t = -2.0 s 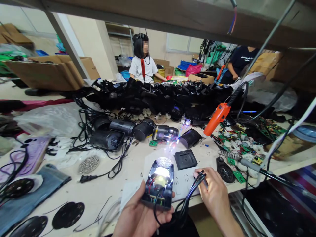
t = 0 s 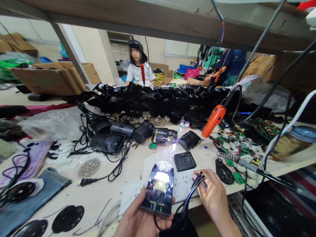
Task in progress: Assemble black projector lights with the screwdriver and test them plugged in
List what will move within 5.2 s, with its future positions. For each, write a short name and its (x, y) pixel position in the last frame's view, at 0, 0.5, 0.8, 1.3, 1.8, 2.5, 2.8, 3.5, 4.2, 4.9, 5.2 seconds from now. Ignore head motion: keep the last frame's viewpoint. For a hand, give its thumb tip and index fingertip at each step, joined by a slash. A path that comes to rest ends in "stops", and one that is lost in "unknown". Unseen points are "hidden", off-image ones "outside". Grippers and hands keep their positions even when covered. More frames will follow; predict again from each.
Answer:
left hand: (152, 186)/(169, 193) (152, 187)/(169, 194) (152, 187)/(170, 194) (152, 187)/(169, 194) (151, 187)/(169, 194) (151, 187)/(169, 194) (152, 187)/(169, 194) (151, 187)/(170, 195) (152, 187)/(168, 193) (151, 182)/(164, 185) (150, 182)/(164, 185)

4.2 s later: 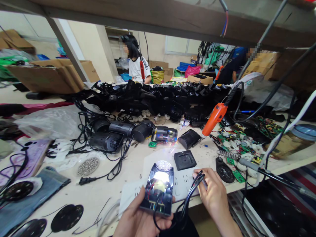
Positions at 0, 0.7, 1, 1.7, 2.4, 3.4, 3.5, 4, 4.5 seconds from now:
open black projector light: (159, 188) (157, 185) (157, 185) (157, 185) (157, 186) (158, 186) (158, 186) (157, 186) (152, 183)
left hand: (152, 186)/(167, 193) (150, 181)/(163, 184) (149, 181)/(164, 184) (149, 181)/(164, 185) (150, 181)/(164, 185) (150, 182)/(165, 186) (150, 183)/(165, 186) (149, 182)/(165, 185) (143, 184)/(155, 180)

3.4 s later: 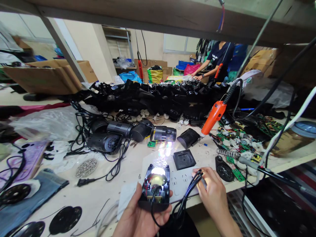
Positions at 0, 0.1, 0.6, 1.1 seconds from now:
open black projector light: (156, 186) (156, 186) (156, 186) (150, 184)
left hand: (148, 183)/(164, 186) (148, 184)/(163, 186) (148, 183)/(164, 186) (141, 185)/(153, 181)

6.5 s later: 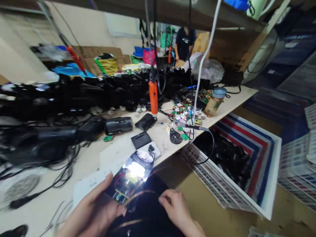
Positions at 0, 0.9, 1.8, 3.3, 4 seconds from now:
open black projector light: hidden (101, 159) (97, 164) (92, 170) (86, 166)
right hand: (162, 197)/(158, 201) (156, 152)/(159, 155) (107, 143)/(106, 147) (104, 160)/(96, 167) (101, 159)/(90, 158)

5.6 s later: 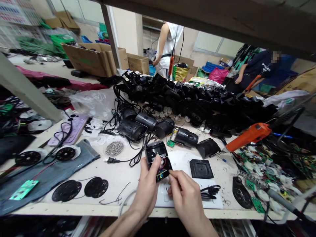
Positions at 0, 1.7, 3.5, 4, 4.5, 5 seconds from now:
open black projector light: (158, 161) hidden hidden hidden (165, 156) (172, 167)

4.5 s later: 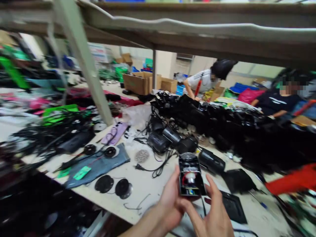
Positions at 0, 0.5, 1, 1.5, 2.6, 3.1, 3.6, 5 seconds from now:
open black projector light: (190, 176) (198, 191) (198, 193) (199, 190) (200, 206) (206, 213) (208, 213) (190, 194)
left hand: (180, 166)/(197, 174) (189, 174)/(205, 189) (194, 178)/(207, 190) (198, 187)/(202, 188) (200, 211)/(202, 189) (202, 224)/(204, 192) (206, 229)/(207, 191) (186, 194)/(193, 187)

